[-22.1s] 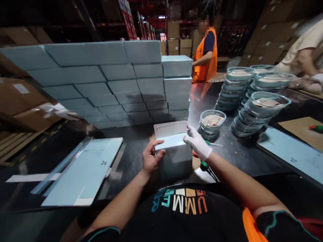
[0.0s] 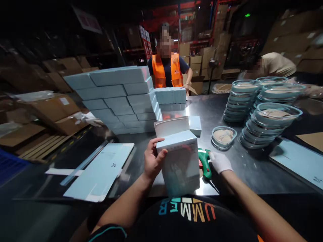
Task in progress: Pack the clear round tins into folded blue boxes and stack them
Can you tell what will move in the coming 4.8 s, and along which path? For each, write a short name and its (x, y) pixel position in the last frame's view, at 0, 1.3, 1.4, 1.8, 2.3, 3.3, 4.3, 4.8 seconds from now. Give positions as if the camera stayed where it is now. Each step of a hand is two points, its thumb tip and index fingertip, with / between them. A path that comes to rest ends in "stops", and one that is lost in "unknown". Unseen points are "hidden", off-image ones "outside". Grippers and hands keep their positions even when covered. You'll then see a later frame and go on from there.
light blue folded box: (179, 161) (129, 106) (143, 117) (175, 145) (172, 158) (176, 158) (176, 154) (178, 157)
clear round tin: (223, 138) (225, 137) (226, 137) (233, 132) (211, 144) hidden hidden hidden
green hot glue gun: (204, 161) (204, 161) (204, 161) (204, 161) (204, 161) hidden hidden (213, 144)
left hand: (167, 148)/(164, 140) (138, 140)/(124, 125) (145, 143)/(130, 130) (165, 164)/(157, 148) (171, 172)/(162, 154) (169, 170)/(164, 155) (172, 156)/(166, 149) (173, 156)/(166, 148)
right hand: (203, 146)/(208, 154) (220, 137)/(221, 140) (225, 136)/(226, 139) (255, 123)/(251, 125) (216, 130)/(217, 130) (188, 149)/(190, 136) unknown

